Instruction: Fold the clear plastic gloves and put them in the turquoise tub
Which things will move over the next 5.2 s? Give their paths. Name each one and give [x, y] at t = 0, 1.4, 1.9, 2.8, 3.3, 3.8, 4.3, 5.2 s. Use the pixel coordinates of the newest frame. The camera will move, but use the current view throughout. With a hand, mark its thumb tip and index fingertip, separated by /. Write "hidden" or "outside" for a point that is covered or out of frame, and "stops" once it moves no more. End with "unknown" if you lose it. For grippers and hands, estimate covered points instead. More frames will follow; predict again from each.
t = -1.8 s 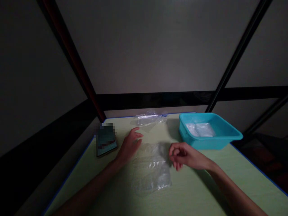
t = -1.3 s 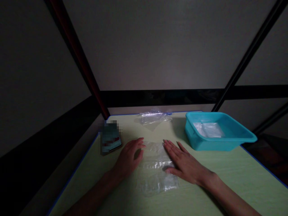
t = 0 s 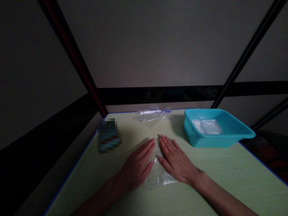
clear plastic glove: [156, 164] [157, 160] [155, 159] [154, 151] [153, 144] [150, 145] [155, 143] [154, 143]
left hand: [152, 161]/[157, 145] [139, 142]/[143, 150] [140, 143]/[143, 150] [139, 142]/[142, 148] [137, 143]/[136, 140] [137, 143]/[136, 141] [154, 146]/[155, 136] [155, 152]/[150, 138]
right hand: [160, 160]/[159, 141] [182, 179]/[177, 179] [179, 172]/[169, 169] [172, 150]/[173, 154] [169, 141]/[168, 138] [159, 151]/[156, 135] [159, 149]/[158, 135] [159, 148]/[158, 135]

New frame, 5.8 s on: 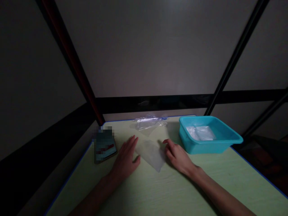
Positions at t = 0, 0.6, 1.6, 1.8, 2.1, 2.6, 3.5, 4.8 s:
left hand: [137, 155]/[139, 138] [149, 169]/[150, 159] [147, 158]/[145, 146] [147, 155]/[141, 141] [147, 153]/[136, 137] [144, 152]/[138, 138] [158, 167]/[155, 149] [146, 159]/[151, 151]
right hand: [167, 150]/[162, 145] [166, 164]/[166, 166] [160, 143]/[158, 145] [158, 141]/[157, 142] [162, 140]/[159, 136] [153, 164]/[152, 146] [154, 159]/[150, 145] [161, 155]/[159, 156]

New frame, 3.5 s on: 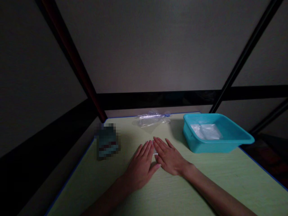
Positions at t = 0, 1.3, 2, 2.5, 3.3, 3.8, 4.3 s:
clear plastic glove: [154, 148] [154, 148] [161, 156] [197, 132] [212, 128] [212, 129] [210, 133]
left hand: [160, 164]/[157, 146] [148, 157]/[153, 149] [151, 151]/[151, 156] [155, 140]/[157, 146] [156, 141]/[157, 145] [160, 141]/[161, 147] [160, 142]/[161, 147]
right hand: [156, 157]/[152, 143] [163, 153]/[162, 154] [163, 149]/[166, 151] [199, 126]/[200, 128] [219, 132]/[217, 135] [232, 140]/[217, 140] [219, 143]/[207, 136]

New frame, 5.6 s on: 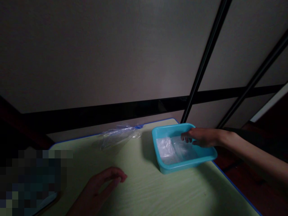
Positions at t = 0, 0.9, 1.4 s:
left hand: [120, 177]/[124, 181] [106, 185]/[107, 190] [102, 183]/[102, 187]
right hand: [194, 142]/[184, 143] [116, 155]/[117, 148] [116, 139]/[118, 133]

